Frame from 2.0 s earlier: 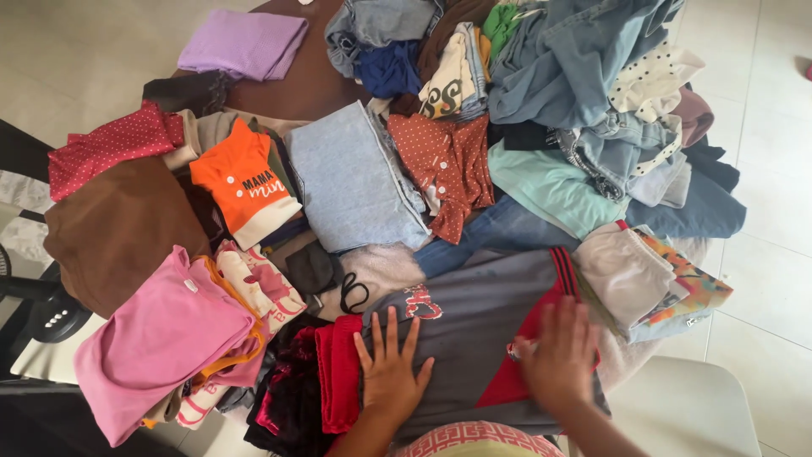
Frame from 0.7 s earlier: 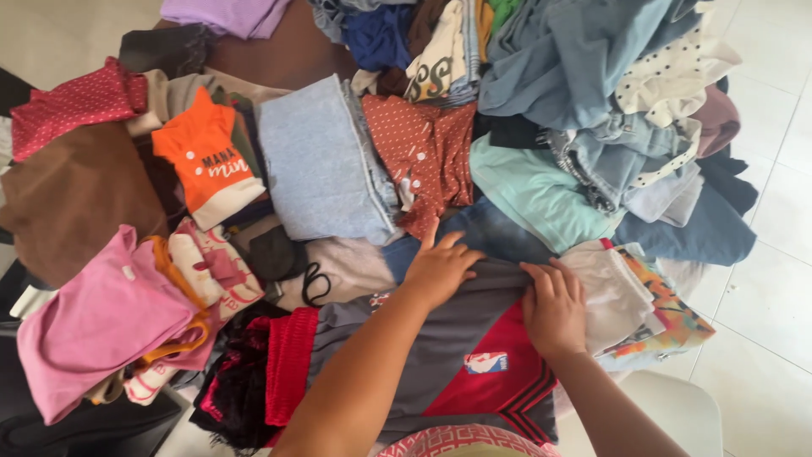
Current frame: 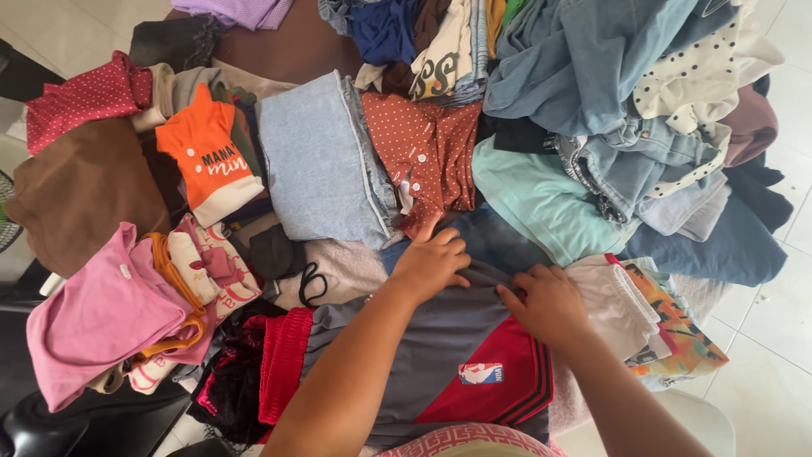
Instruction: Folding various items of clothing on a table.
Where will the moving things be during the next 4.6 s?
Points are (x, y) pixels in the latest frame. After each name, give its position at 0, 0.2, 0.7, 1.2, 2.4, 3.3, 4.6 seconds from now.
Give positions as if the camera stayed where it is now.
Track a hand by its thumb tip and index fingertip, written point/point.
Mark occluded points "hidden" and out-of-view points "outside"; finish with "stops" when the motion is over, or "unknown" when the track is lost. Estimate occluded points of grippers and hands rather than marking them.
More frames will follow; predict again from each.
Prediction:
gray and red basketball shorts: (438, 355) (437, 355) (437, 351) (436, 353) (404, 373) (401, 385) (382, 386)
left hand: (466, 286)/(462, 266) (462, 279)/(460, 262) (455, 263)/(454, 249) (448, 259)/(457, 232) (369, 368)/(355, 329) (382, 391)/(366, 350) (272, 454)/(291, 434)
right hand: (500, 290)/(516, 291) (502, 294)/(516, 285) (509, 278)/(530, 281) (490, 289)/(505, 266) (448, 366)/(457, 316) (415, 388)/(447, 345) outside/(469, 447)

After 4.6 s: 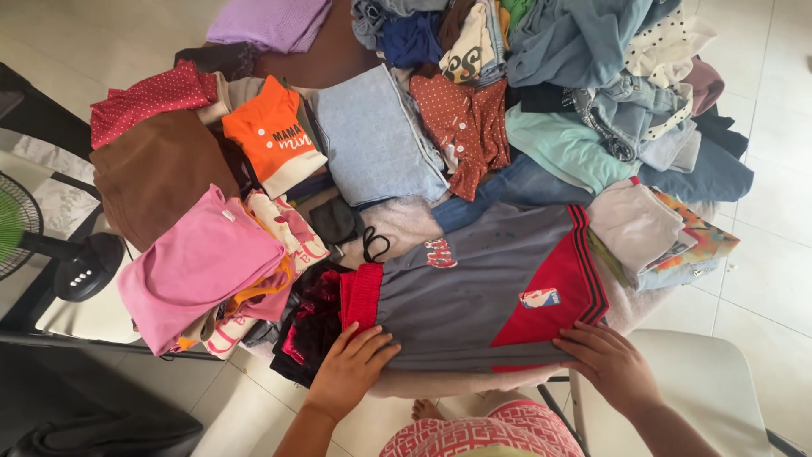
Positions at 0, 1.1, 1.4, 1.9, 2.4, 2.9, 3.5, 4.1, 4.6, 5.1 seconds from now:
gray and red basketball shorts: (475, 292) (481, 294) (484, 294) (491, 289) (481, 295) (522, 284) (510, 294) (505, 293) (506, 297) (500, 298)
left hand: (377, 370)/(396, 345) (377, 320)/(340, 310) (383, 313)/(347, 305) (417, 311)/(393, 293) (370, 306)/(349, 315) (500, 304)/(468, 274) (444, 302)/(426, 300) (525, 287)/(492, 258) (462, 278)/(458, 287) (467, 300)/(443, 292)
right hand: (565, 365)/(559, 336) (523, 330)/(517, 309) (479, 356)/(459, 311) (484, 362)/(465, 315) (483, 361)/(463, 308) (514, 287)/(492, 274) (503, 290)/(513, 261) (536, 270)/(499, 276) (535, 286)/(507, 296) (518, 280)/(497, 292)

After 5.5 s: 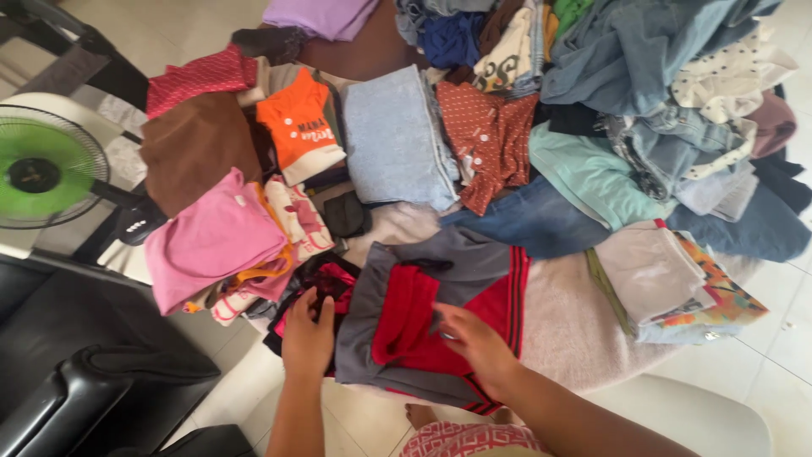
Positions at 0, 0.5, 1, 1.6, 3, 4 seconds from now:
gray and red basketball shorts: (431, 315) (432, 315) (453, 315) (458, 315) (449, 321) (450, 320)
left hand: (337, 298)/(332, 286) (414, 346)/(394, 300) (509, 369)/(491, 321) (447, 336)/(437, 291) (371, 377)/(406, 357) (392, 299)/(396, 303)
right hand: (451, 318)/(434, 305) (485, 322)/(474, 313) (522, 318)/(503, 318) (497, 338)/(526, 302) (504, 395)/(471, 354) (491, 318)/(501, 305)

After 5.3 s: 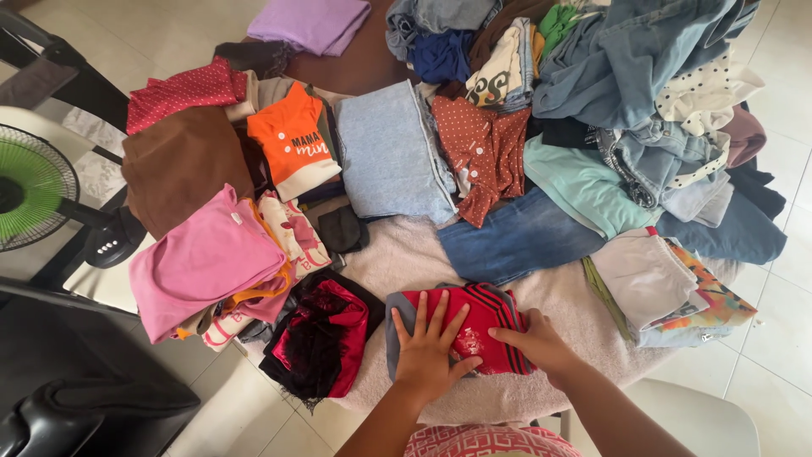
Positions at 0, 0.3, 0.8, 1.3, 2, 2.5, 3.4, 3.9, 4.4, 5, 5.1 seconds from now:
gray and red basketball shorts: (457, 330) (454, 323) (411, 341) (423, 359) (405, 322) (428, 315) (337, 354) (222, 323) (334, 274) (485, 345) (483, 346)
left hand: (480, 362)/(463, 305) (434, 347)/(415, 305) (358, 327)/(397, 324) (400, 348)/(400, 331) (369, 337)/(355, 316) (350, 335)/(333, 314) (254, 361)/(261, 344) (119, 312)/(143, 299) (241, 314)/(238, 212) (431, 356)/(437, 314) (425, 369)/(439, 313)
right hand: (491, 331)/(515, 325) (483, 316)/(516, 293) (419, 420)/(396, 395) (445, 383)/(451, 358) (474, 335)/(448, 318) (488, 337)/(479, 299) (397, 333)/(395, 299) (290, 318)/(302, 271) (425, 279)/(414, 269) (578, 342)/(552, 333) (569, 350)/(553, 333)

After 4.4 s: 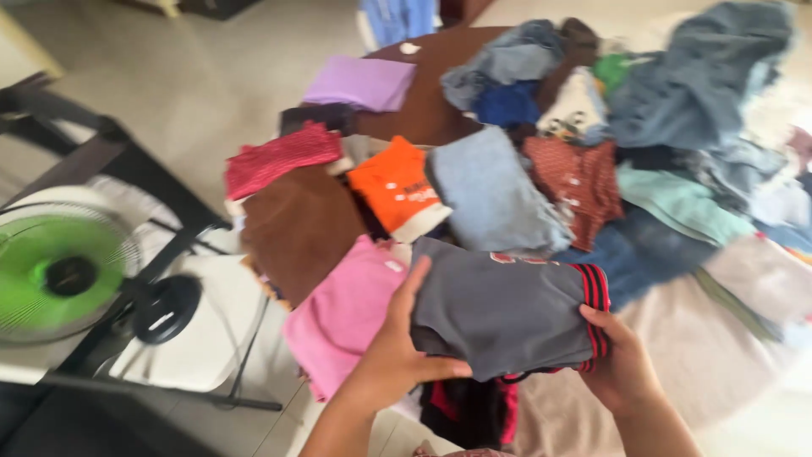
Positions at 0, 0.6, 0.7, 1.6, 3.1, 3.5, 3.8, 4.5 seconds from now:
gray and red basketball shorts: (507, 311) (619, 373) (618, 374) (597, 340) (456, 325) (337, 309) (296, 231) (292, 227)
left hand: (460, 360)/(418, 259) (575, 390)/(565, 346) (576, 405)/(571, 344) (551, 318)/(516, 311) (400, 380)/(356, 307) (256, 359)/(228, 287) (235, 265)/(202, 210) (264, 261)/(244, 229)
right hand: (587, 307)/(560, 299) (712, 357)/(675, 351) (703, 367)/(674, 352) (668, 352)/(655, 347) (518, 300)/(498, 288) (399, 283)/(385, 267) (344, 207)/(339, 191) (329, 208)/(340, 212)

